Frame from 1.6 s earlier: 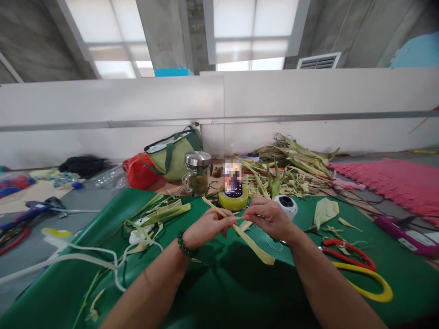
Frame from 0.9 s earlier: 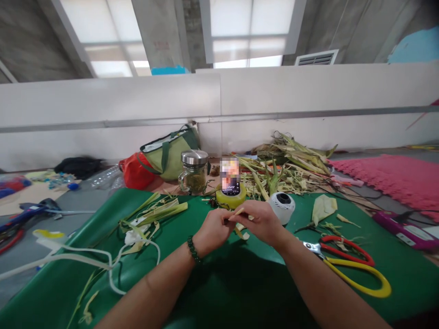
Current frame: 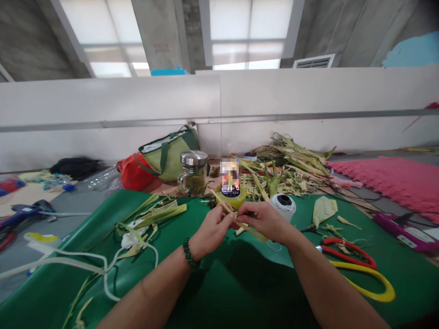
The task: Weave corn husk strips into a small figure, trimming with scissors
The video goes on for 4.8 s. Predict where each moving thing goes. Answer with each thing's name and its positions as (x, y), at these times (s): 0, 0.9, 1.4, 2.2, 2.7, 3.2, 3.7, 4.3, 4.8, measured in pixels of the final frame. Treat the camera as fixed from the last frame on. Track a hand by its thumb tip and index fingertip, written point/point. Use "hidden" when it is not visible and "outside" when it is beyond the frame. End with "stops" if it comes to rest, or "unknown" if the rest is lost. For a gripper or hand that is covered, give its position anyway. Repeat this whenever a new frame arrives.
left hand: (237, 212)/(234, 216) (230, 210)/(229, 219) (238, 222)/(231, 238) (235, 224)/(221, 236) (238, 207)/(240, 224) (243, 218)/(233, 234) (237, 213)/(234, 227) (237, 214)/(233, 229) (239, 220)/(238, 231)
right hand: (238, 218)/(239, 223) (237, 218)/(240, 221) (241, 228)/(239, 227) (246, 224)/(244, 224) (241, 220)/(234, 222) (236, 219)/(239, 223) (245, 202)/(245, 206) (248, 194)/(250, 199) (224, 224)/(225, 222)

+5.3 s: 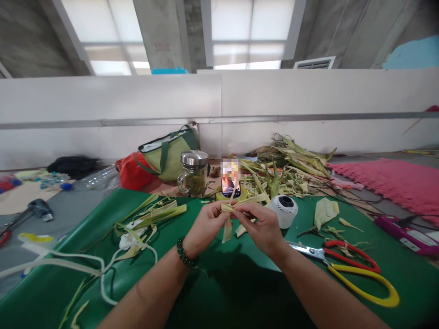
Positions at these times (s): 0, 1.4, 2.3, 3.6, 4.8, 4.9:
crossed pale corn husk strips: (230, 209) (225, 206) (235, 211) (232, 210) (235, 216) (235, 216)
left hand: (240, 211)/(241, 208) (230, 205)/(232, 202) (240, 217)/(241, 224) (236, 219)/(227, 213) (237, 223)/(228, 220) (238, 223)/(229, 221)
right hand: (236, 210)/(232, 214) (237, 218)/(238, 212) (236, 212)/(236, 218) (233, 217)/(230, 220) (234, 221)/(229, 218) (234, 221)/(231, 219)

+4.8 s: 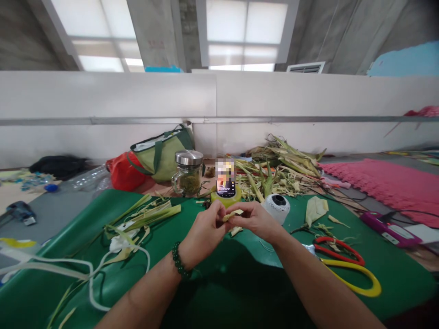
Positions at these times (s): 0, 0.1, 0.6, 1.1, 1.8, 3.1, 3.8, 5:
left hand: (232, 222)/(222, 220) (233, 223)/(223, 220) (235, 224)/(227, 221) (239, 224)/(231, 223) (232, 216)/(236, 218) (233, 213)/(232, 214) (228, 212)/(233, 214) (232, 212)/(230, 219)
right hand: (228, 220)/(224, 217) (228, 221)/(225, 219) (229, 221)/(231, 218) (228, 222)/(232, 217) (230, 222)/(235, 216) (233, 216)/(235, 208) (230, 213)/(235, 209) (230, 207)/(233, 213)

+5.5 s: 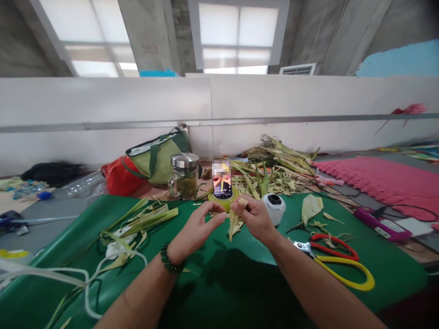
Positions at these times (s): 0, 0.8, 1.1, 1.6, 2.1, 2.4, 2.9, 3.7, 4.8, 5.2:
crossed pale corn husk strips: (235, 214) (223, 212) (229, 213) (232, 217) (238, 217) (236, 218) (230, 218) (222, 215) (213, 208) (209, 208)
left hand: (227, 214)/(225, 215) (229, 213)/(226, 223) (234, 216)/(231, 199) (236, 231)/(224, 195) (235, 239)/(228, 201) (235, 230)/(232, 214) (232, 225)/(230, 217) (233, 219)/(227, 222) (224, 208)/(221, 216) (217, 202)/(216, 214)
right hand: (231, 204)/(235, 214) (234, 211)/(238, 204) (226, 215)/(224, 200) (224, 221)/(231, 221) (230, 217)/(236, 215) (226, 225)/(230, 223) (223, 216)/(229, 222) (224, 219)/(229, 228) (218, 223)/(229, 238) (223, 218)/(234, 232)

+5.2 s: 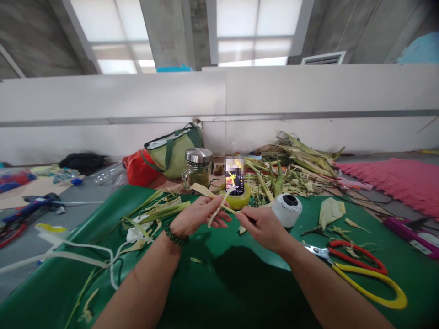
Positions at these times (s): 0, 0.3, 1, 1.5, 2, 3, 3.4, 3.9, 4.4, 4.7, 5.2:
crossed pale corn husk strips: (222, 203) (222, 198) (227, 201) (223, 200) (224, 202) (239, 226) (236, 213) (235, 215) (232, 209) stops
left hand: (230, 197)/(228, 209) (233, 196)/(231, 198) (238, 198)/(236, 195) (234, 194)/(238, 197) (233, 202)/(230, 213) (250, 224)/(243, 242) (242, 206)/(246, 212) (248, 222)/(248, 220) (237, 201)/(240, 203) (246, 206)/(238, 210) (242, 207)/(237, 210)
right hand: (236, 214)/(246, 229) (233, 211)/(236, 223) (226, 221)/(232, 235) (221, 227)/(226, 240) (237, 202)/(239, 215) (243, 205)/(251, 226) (244, 201)/(254, 221) (244, 201)/(253, 221) (239, 211)/(238, 211) (235, 213)/(236, 214) (239, 216)/(235, 219)

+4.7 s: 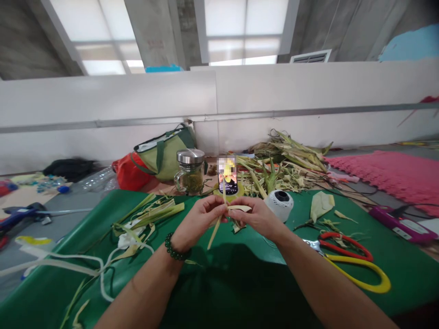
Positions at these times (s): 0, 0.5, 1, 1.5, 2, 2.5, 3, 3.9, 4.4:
crossed pale corn husk strips: (226, 209) (226, 209) (227, 214) (227, 215) (228, 217) (230, 217) (232, 217) (237, 224) (227, 207)
left hand: (236, 206)/(230, 209) (233, 206)/(229, 209) (230, 213)/(233, 209) (236, 216)/(237, 214) (236, 217)/(235, 219) (236, 222)/(227, 236) (239, 223)/(238, 232) (248, 232)/(241, 241) (234, 212)/(227, 213)
right hand: (226, 213)/(228, 214) (231, 216)/(228, 219) (233, 217)/(231, 207) (233, 209)/(237, 213) (237, 206)/(240, 211) (233, 211)/(237, 218) (230, 214)/(234, 215) (229, 215)/(241, 224) (246, 192)/(252, 178)

